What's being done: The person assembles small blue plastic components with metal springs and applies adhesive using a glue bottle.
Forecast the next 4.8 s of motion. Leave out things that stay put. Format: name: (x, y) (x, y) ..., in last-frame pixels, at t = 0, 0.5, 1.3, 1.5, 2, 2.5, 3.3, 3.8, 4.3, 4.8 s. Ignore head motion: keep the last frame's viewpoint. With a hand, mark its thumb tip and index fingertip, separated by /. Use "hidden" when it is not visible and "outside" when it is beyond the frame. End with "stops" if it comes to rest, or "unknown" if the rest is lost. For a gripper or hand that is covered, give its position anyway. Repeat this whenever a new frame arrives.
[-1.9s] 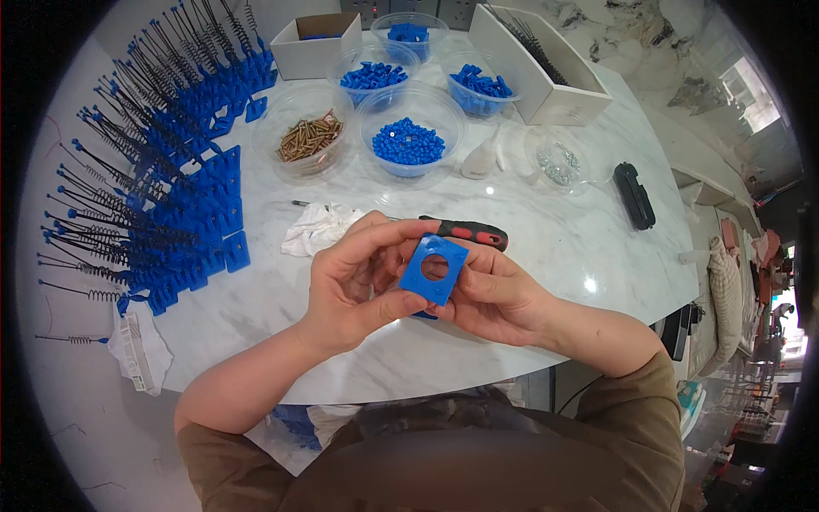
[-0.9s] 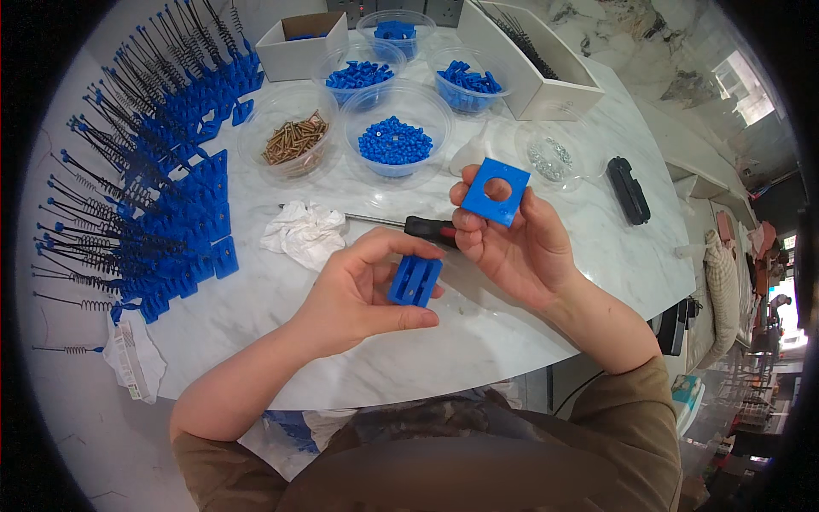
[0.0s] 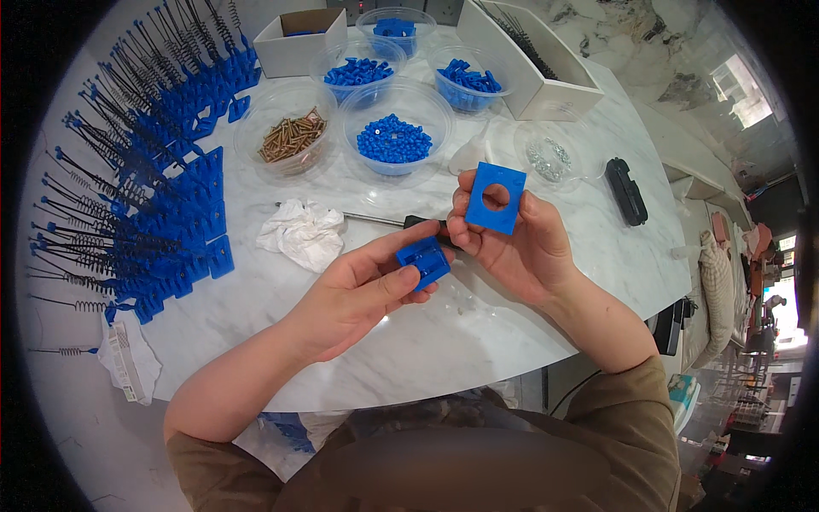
blue plastic plate with round hole: (495, 198) (497, 202) (440, 267) (440, 267) (437, 267) (437, 269) (427, 274) (426, 275) (425, 275) (421, 280)
left hand: (414, 266)/(432, 230) (407, 251)/(433, 237) (406, 261)/(437, 247) (406, 263)/(437, 247) (404, 261)/(425, 245) (406, 264)/(424, 248) (400, 273)/(419, 248) (398, 276)/(417, 248) (395, 280)/(414, 245) (395, 283)/(416, 246)
right hand: (533, 191)/(454, 180) (527, 214)/(461, 178) (463, 285)/(439, 243) (466, 282)/(438, 241) (463, 284)/(437, 246) (466, 283)/(436, 248) (457, 285)/(435, 252) stops

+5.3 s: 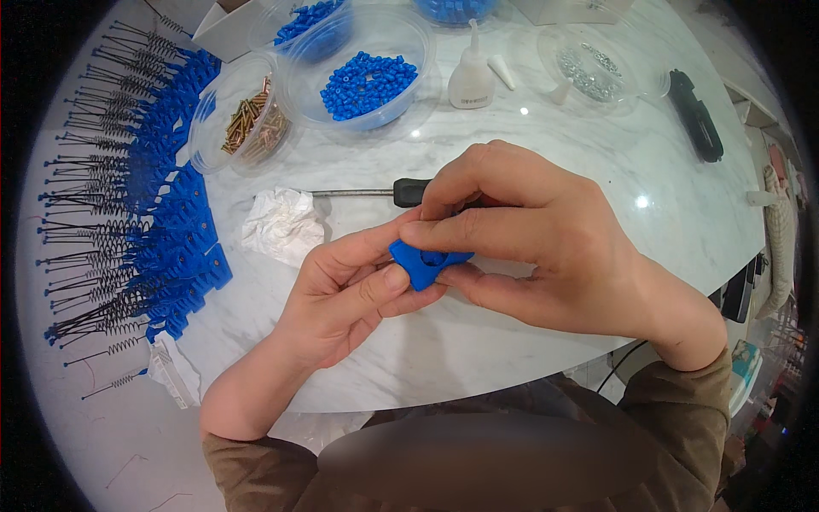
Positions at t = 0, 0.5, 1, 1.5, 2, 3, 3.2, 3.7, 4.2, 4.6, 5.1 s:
blue plastic plate with round hole: (429, 260) (427, 259) (424, 251) (413, 248) (410, 254) (423, 270) (422, 270) (419, 259) (426, 250) (426, 245) (412, 242)
blue slotted plastic block: (430, 259) (429, 258) (422, 251) (413, 250) (410, 257) hidden hidden hidden hidden hidden hidden
left hand: (394, 271)/(420, 214) (392, 272)/(419, 215) (383, 263)/(408, 212) (368, 265)/(407, 204) (365, 270)/(407, 202) (406, 296)/(423, 233) (402, 295)/(423, 232) (395, 275)/(419, 215) (398, 269)/(421, 201) (400, 263)/(418, 202) (387, 246)/(411, 198)
right hand: (469, 271)/(431, 237) (465, 270)/(431, 236) (465, 262)/(421, 222) (499, 254)/(434, 195) (502, 203)/(461, 189) (462, 255)/(478, 238) (463, 255)/(480, 239) (455, 248)/(469, 227) (455, 238)/(465, 229) (456, 246)/(460, 221) (462, 234)/(457, 219)

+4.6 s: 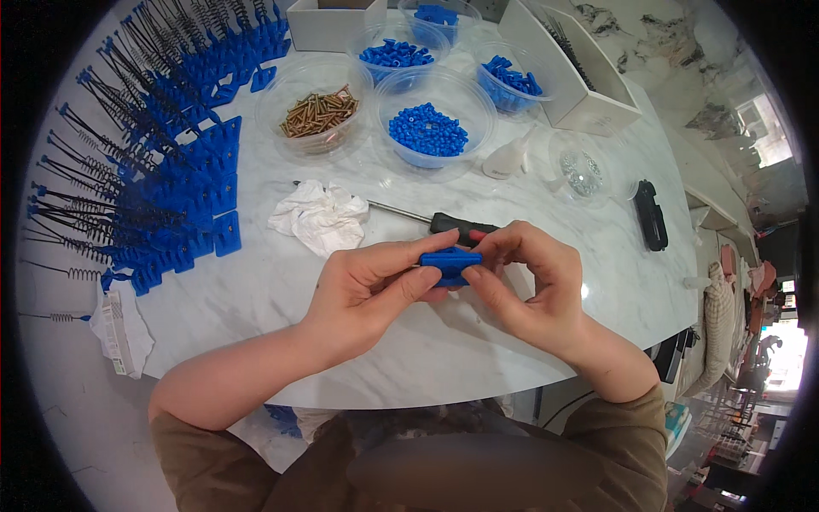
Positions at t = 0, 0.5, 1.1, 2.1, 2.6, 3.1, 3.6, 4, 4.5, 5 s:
blue plastic plate with round hole: (450, 265) (439, 261) (443, 271) (449, 281) (441, 275) (438, 269) (453, 260) (450, 265) (450, 272) (456, 286)
left hand: (431, 273)/(451, 232) (423, 258)/(443, 228) (427, 278)/(447, 243) (429, 290)/(450, 261) (422, 276)/(445, 248) (424, 259)/(444, 236) (438, 287)/(445, 226) (436, 295)/(444, 237) (433, 302)/(446, 252) (430, 306)/(456, 262)
right hand: (473, 271)/(480, 253) (481, 262)/(477, 252) (465, 275)/(474, 263) (469, 284)/(473, 268) (466, 289)/(471, 261) (468, 293)/(475, 274) (477, 286)/(486, 272) (463, 288)/(485, 289) (460, 289)/(472, 291) (452, 309)/(463, 298)

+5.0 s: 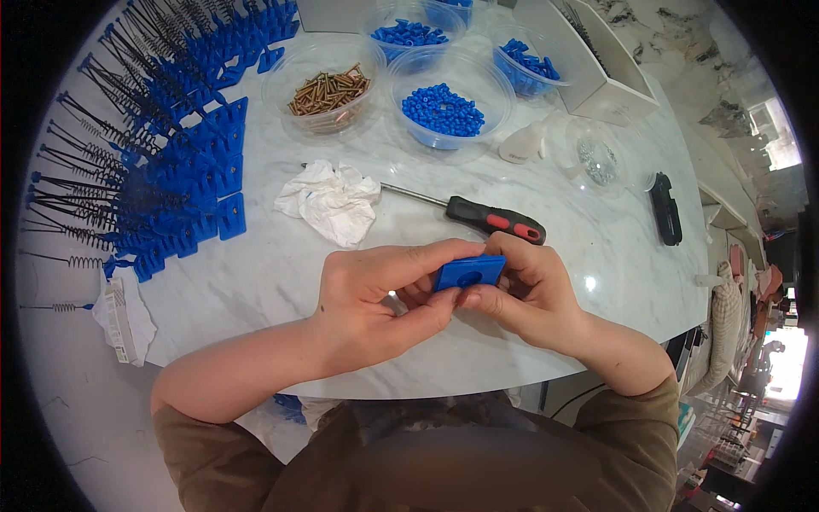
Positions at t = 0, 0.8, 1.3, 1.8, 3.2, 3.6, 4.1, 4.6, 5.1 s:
blue plastic plate with round hole: (470, 273) (453, 252) (452, 253) (458, 274) (453, 319) (448, 333) (443, 346) (445, 350) (444, 334)
left hand: (442, 293)/(470, 248) (438, 274)/(450, 227) (437, 277)/(449, 228) (438, 292)/(458, 251) (449, 294)/(434, 296) (447, 314)/(432, 315) (440, 327)/(427, 327) (443, 332)/(430, 332) (442, 316)/(433, 317)
right hand: (465, 297)/(476, 286) (465, 276)/(465, 283) (467, 273)/(478, 296) (482, 265)/(475, 300) (474, 303)/(487, 319) (470, 324)/(489, 329) (471, 340)/(488, 340) (471, 343)/(486, 340) (470, 322)/(483, 328)

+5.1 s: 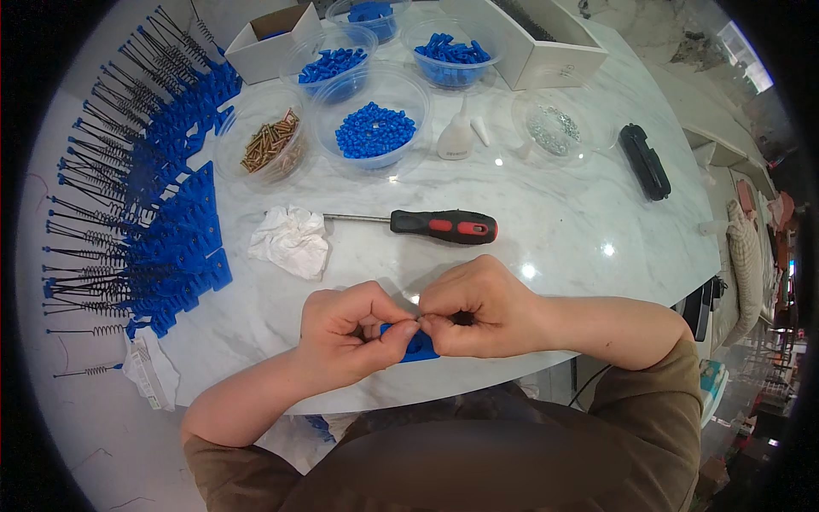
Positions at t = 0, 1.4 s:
blue plastic plate with round hole: (412, 343) (395, 292)
left hand: (408, 327)/(399, 329) (380, 281)/(379, 265)
right hand: (435, 328)/(451, 331) (412, 304)/(440, 311)

